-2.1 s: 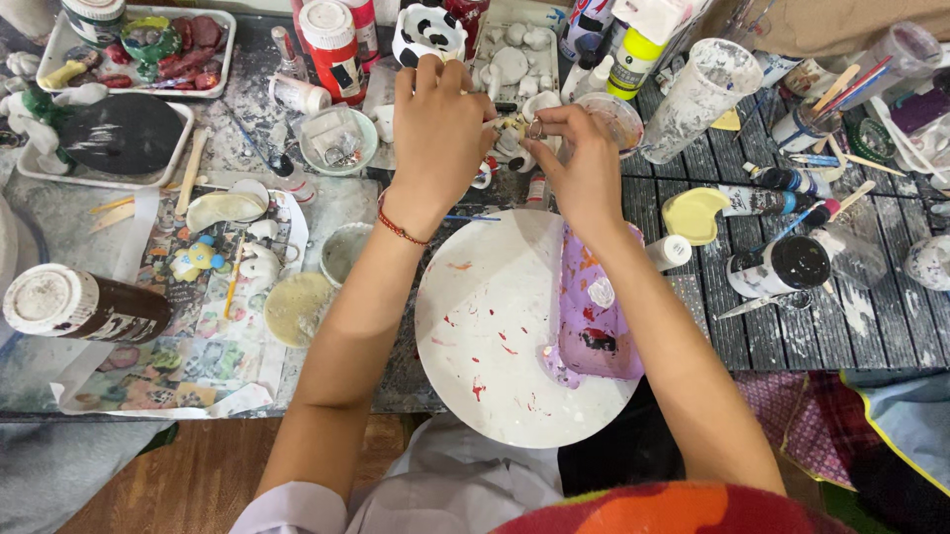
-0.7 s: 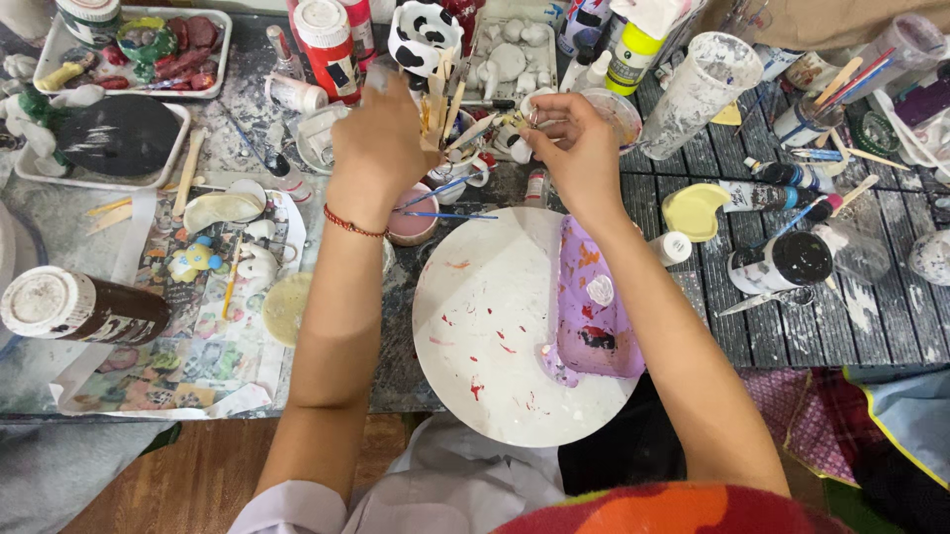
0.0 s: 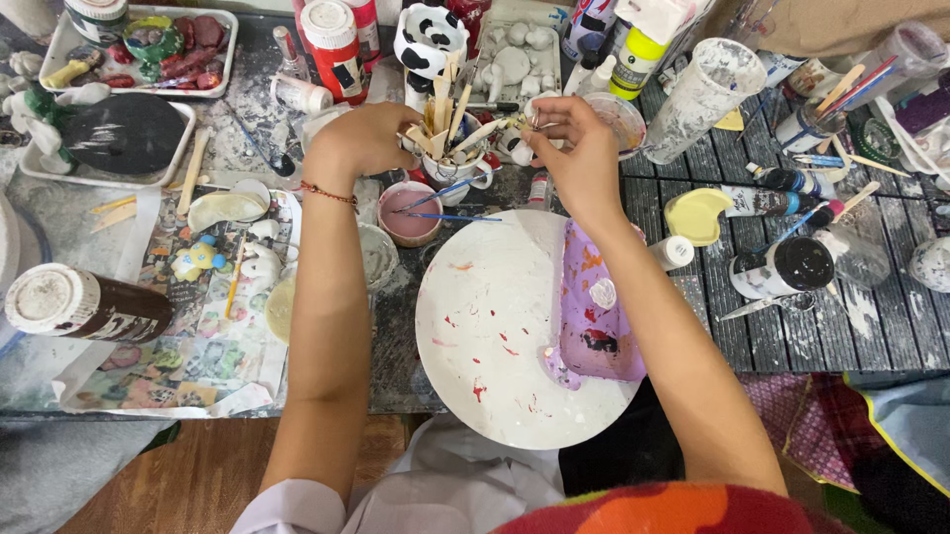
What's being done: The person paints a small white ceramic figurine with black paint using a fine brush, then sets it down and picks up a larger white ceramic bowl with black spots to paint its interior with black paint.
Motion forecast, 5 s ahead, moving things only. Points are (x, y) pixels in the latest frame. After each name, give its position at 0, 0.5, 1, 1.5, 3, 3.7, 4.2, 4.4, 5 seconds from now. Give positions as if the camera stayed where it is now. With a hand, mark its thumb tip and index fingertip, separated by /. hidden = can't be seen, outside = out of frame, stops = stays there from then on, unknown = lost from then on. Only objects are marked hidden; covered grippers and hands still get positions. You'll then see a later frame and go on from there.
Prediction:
small black-and-white figurine keychain: (518, 148) (515, 139) (497, 94) (494, 87) (510, 131) (523, 140) (524, 139) (523, 138) (509, 135)
left hand: (414, 165)/(417, 122) (420, 178)/(421, 131) (426, 172)/(424, 137) (430, 173)/(426, 132) (429, 171)/(420, 130) (437, 184)/(417, 139) (437, 177)/(423, 132) (442, 177)/(425, 130) (460, 180)/(440, 125)
right hand: (525, 136)/(535, 109) (525, 118)/(530, 87) (499, 75)/(497, 47) (492, 65)/(490, 32) (515, 86)/(522, 58) (523, 94)/(535, 69) (522, 98)/(534, 74) (520, 100)/(531, 76) (512, 98)/(522, 72)

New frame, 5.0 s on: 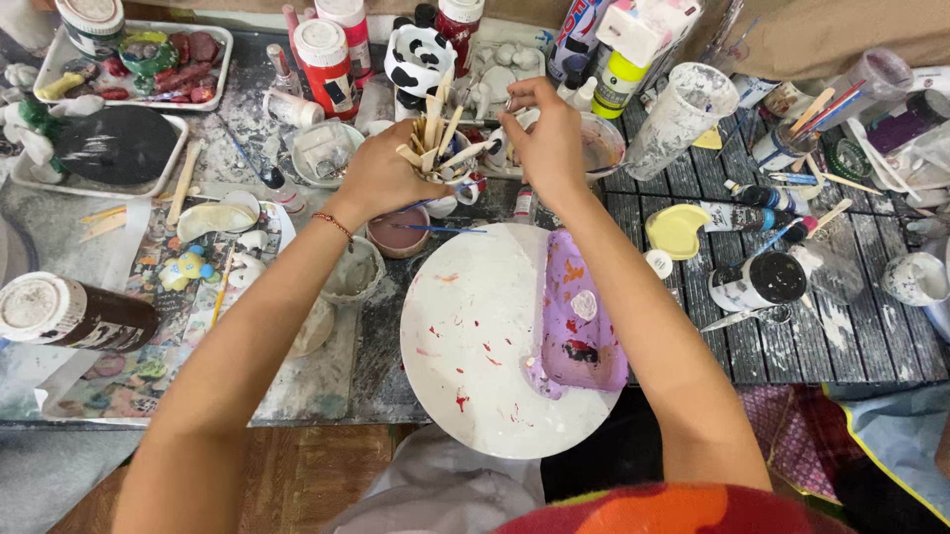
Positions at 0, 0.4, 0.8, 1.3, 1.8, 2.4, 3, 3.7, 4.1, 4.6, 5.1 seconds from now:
small black-and-white figurine keychain: (499, 151) (496, 152) (496, 155) (501, 156) (498, 163) (493, 162) (487, 169) (494, 172) stops
white ceramic bowl with black cow spots: (420, 58) (420, 58) (420, 58) (420, 58) (420, 58) (420, 58) (420, 58) (420, 58) (435, 63) (433, 59) (428, 35)
left hand: (450, 194)/(431, 140) (442, 192)/(438, 134) (418, 193)/(451, 131) (412, 184)/(443, 137) (420, 187)/(452, 132) (419, 184)/(451, 132) (420, 192)/(446, 129) (385, 65)/(376, 57) (416, 72)/(413, 67) (431, 43)/outside outside
right hand: (501, 116)/(511, 91) (501, 124)/(511, 98) (499, 128)/(503, 99) (499, 125)/(500, 98) (495, 143)/(494, 116) (490, 146)/(492, 119) (485, 154)/(492, 114) (513, 76)/(533, 72) (488, 87)/(486, 76) (425, 106)/(440, 20) (427, 72)/(452, 2)

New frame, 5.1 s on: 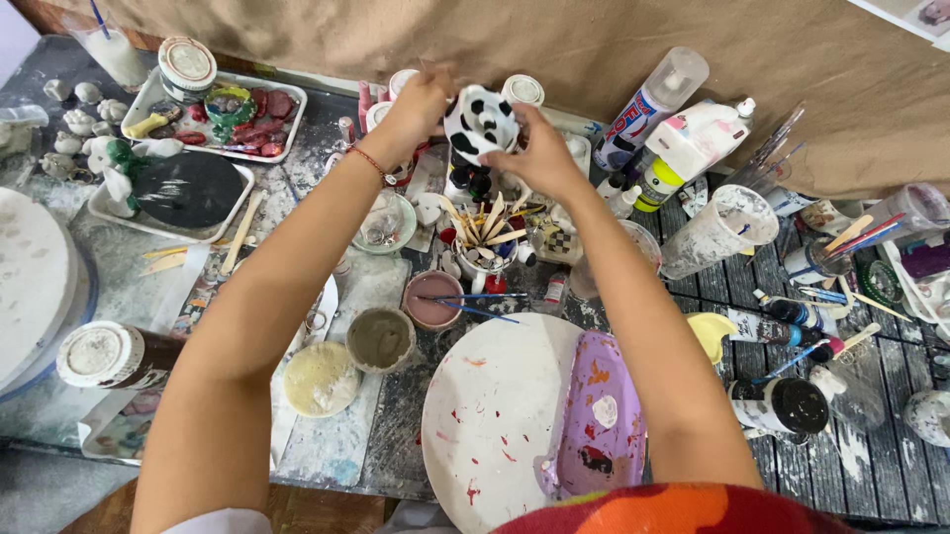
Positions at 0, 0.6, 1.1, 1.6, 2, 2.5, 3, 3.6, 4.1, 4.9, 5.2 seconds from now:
white ceramic bowl with black cow spots: (482, 125) (593, 230) (735, 475) outside outside outside outside (780, 525) outside (708, 528) (681, 495)
left hand: (450, 84)/(462, 75) (605, 335)/(590, 173) outside/(762, 489) outside outside outside outside outside/(697, 473) outside/(726, 489) (652, 454)/(744, 461) (640, 422)/(720, 439)
right hand: (477, 160)/(510, 100) (615, 296)/(624, 180) (822, 530)/(695, 390) outside/(714, 391) outside/(786, 417) outside/(809, 502) outside/(816, 493) outside/(779, 444) outside/(828, 497) (632, 533)/outside (625, 528)/outside

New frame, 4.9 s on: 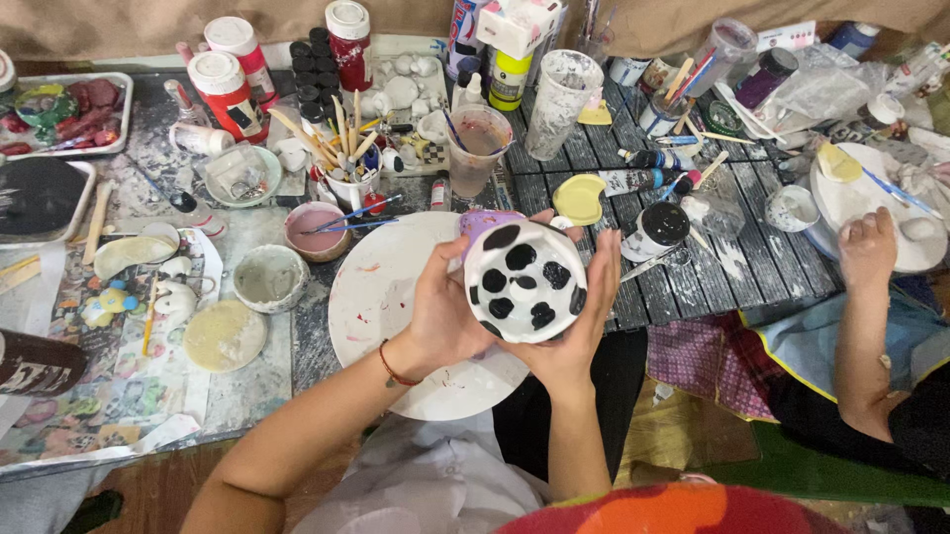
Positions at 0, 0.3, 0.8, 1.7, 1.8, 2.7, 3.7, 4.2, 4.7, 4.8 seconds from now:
white ceramic bowl with black cow spots: (524, 282) (507, 272) (511, 246) (501, 217) (503, 221) (485, 215) (327, 108) (329, 103) (340, 109) (342, 111)
left hand: (464, 236)/(540, 226) (464, 229)/(531, 225) (463, 203)/(541, 186) (449, 171)/(531, 155) (448, 172)/(532, 157) (443, 176)/(496, 174) (253, 89)/(314, 58) (256, 88)/(314, 53) (270, 93)/(329, 64) (273, 92)/(330, 64)
right hand: (483, 319)/(605, 254) (480, 320)/(582, 248) (517, 310)/(573, 282) (595, 281)/(608, 293) (608, 279)/(609, 262) (592, 274)/(591, 268) (378, 208)/(387, 201) (354, 220)/(340, 191) (364, 230)/(363, 214) (359, 226)/(362, 199)

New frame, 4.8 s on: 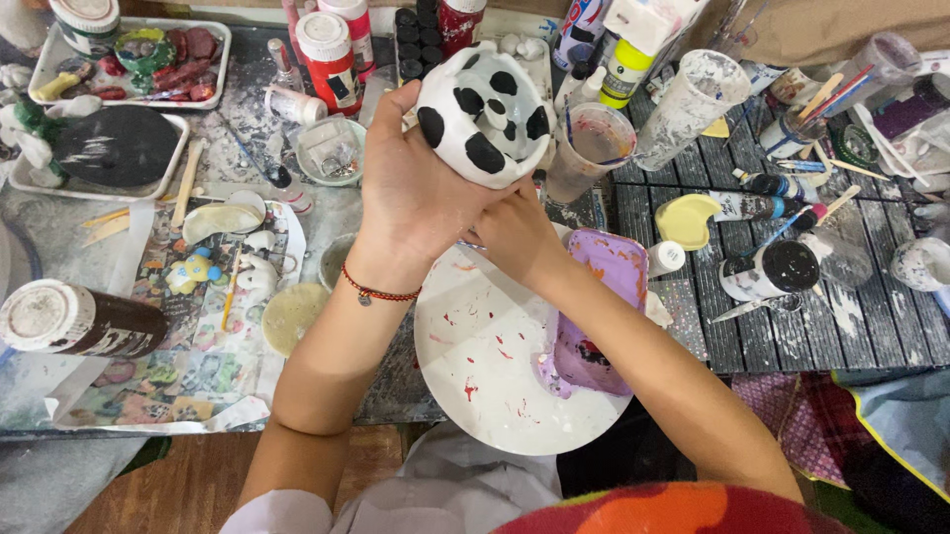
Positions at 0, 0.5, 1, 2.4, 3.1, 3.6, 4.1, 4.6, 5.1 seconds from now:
white ceramic bowl with black cow spots: (484, 116) (483, 115) (488, 110) (609, 242) (615, 243) (622, 245) (649, 272) (667, 332) (670, 337)
fine blue paintbrush: hidden (508, 206) (542, 230) (698, 346) (742, 396) (703, 368) (861, 434) (852, 469) (815, 462)
left hand: (415, 88)/(480, 60) (412, 85)/(481, 57) (421, 87)/(491, 55) (576, 194)/(631, 203) (583, 194)/(635, 202) (588, 193)/(640, 205) (615, 201)/(690, 214) (660, 270)/(727, 284) (661, 278)/(717, 292)
right hand: (458, 229)/(464, 200) (500, 213)/(507, 205) (573, 243)/(576, 232) (704, 365)/(704, 362) (764, 426)/(753, 415) (714, 386)/(710, 378) (933, 483)/(853, 452) (912, 521)/(867, 480) (840, 492)/(819, 466)

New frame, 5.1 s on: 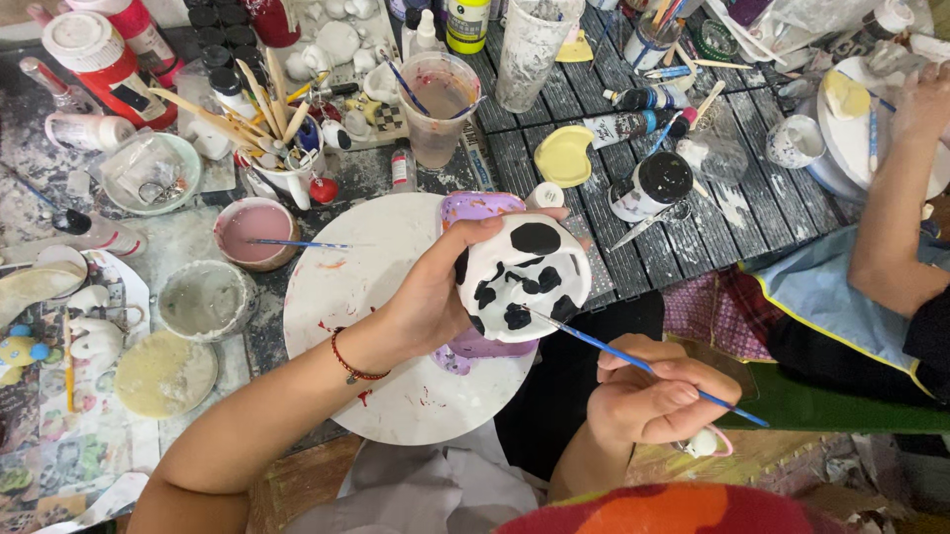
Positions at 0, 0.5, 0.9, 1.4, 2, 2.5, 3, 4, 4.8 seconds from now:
fine blue paintbrush: (644, 365) (641, 362) (638, 366) (636, 365) (632, 380) (620, 374) (611, 364) (606, 364) (601, 363)
right hand: (691, 379)/(678, 359) (680, 373)/(672, 356) (675, 376)/(665, 358) (672, 378)/(663, 361) (667, 402)/(660, 383) (652, 393)/(649, 375) (634, 381)/(633, 362) (623, 380)/(625, 360) (613, 376)/(616, 356)

